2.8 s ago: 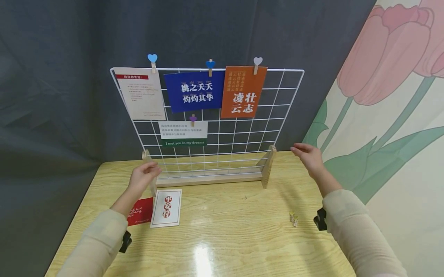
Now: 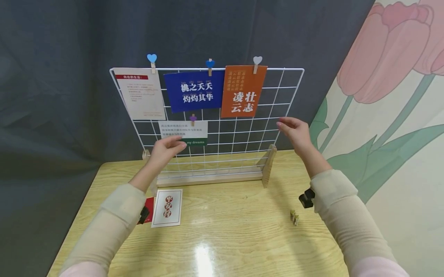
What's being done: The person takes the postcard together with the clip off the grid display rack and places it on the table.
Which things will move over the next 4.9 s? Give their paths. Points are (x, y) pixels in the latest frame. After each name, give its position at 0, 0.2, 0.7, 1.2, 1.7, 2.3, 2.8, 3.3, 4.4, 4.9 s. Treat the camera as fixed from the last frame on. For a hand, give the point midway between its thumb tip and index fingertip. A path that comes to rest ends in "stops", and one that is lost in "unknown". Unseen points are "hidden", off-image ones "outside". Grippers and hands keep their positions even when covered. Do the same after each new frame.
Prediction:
left hand: (189, 141) (190, 138) (195, 134) (203, 131) (211, 127) (215, 122) (220, 117) (222, 113) (227, 109) (230, 106)
right hand: (282, 121) (281, 120) (279, 116) (279, 115) (278, 109) (277, 105) (277, 97) (278, 84) (270, 60) (263, 59)

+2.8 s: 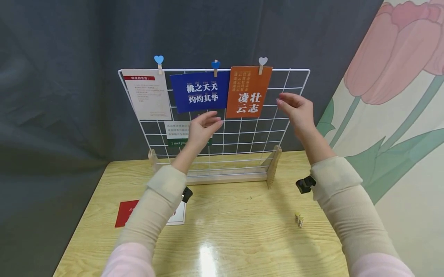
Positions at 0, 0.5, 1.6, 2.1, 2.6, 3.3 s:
left hand: (225, 117) (227, 113) (233, 109) (235, 107) (235, 104) (238, 106)
right hand: (283, 98) (283, 85) (275, 61) (268, 60) stops

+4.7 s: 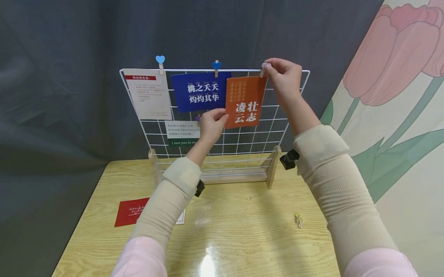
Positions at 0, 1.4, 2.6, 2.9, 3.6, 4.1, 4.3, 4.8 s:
orange postcard with white Chinese characters: (245, 102) (237, 114) (233, 129) (231, 132) (229, 140) (227, 145) (225, 148) (224, 154)
wooden clip with pale lavender heart: (264, 69) (261, 90) (259, 110) (258, 116) (256, 127) (256, 133) (255, 135) (256, 141)
left hand: (234, 113) (227, 125) (223, 138) (222, 143) (220, 150) (218, 155) (217, 157) (216, 163)
right hand: (268, 63) (266, 85) (263, 105) (262, 111) (261, 123) (261, 129) (261, 131) (263, 137)

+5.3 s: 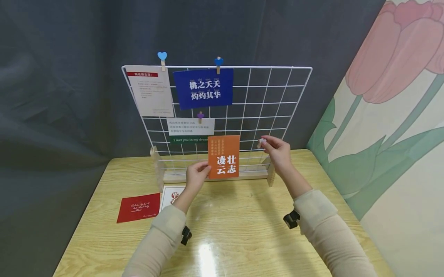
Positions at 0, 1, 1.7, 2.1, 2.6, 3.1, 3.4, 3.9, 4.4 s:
orange postcard with white Chinese characters: (223, 157) (219, 169) (215, 176) (214, 179) (212, 183) (211, 187) (209, 189) (208, 193) (208, 198)
wooden clip with pale lavender heart: (262, 143) (268, 157) (269, 164) (271, 167) (272, 172) (274, 180) (277, 184) (281, 190) (286, 198)
left hand: (216, 165) (212, 177) (208, 184) (208, 186) (205, 190) (203, 194) (201, 196) (201, 200) (201, 203)
right hand: (267, 139) (273, 153) (276, 161) (276, 165) (278, 170) (281, 178) (284, 182) (287, 188) (292, 195)

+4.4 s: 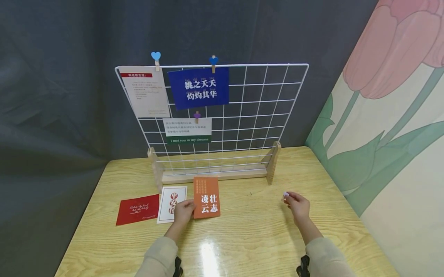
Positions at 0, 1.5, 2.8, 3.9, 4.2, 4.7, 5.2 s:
wooden clip with pale lavender heart: (285, 196) (295, 209) stops
left hand: (200, 204) (198, 207) (193, 200) (188, 189) (186, 186) (186, 181) (184, 178)
right hand: (291, 194) (303, 209) (304, 201) (302, 188) (302, 185) (299, 179) (299, 173)

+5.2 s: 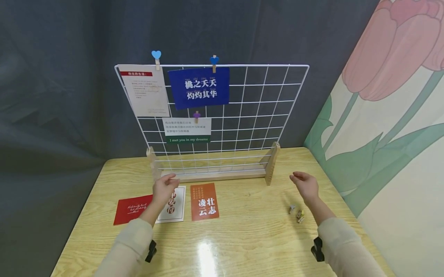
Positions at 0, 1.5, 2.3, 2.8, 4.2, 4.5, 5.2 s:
left hand: (182, 178) (179, 170) (179, 166) (179, 161) (180, 153) (180, 151) (176, 144)
right hand: (298, 174) (294, 158) (290, 153) (286, 149) (278, 137) (276, 136) (271, 126)

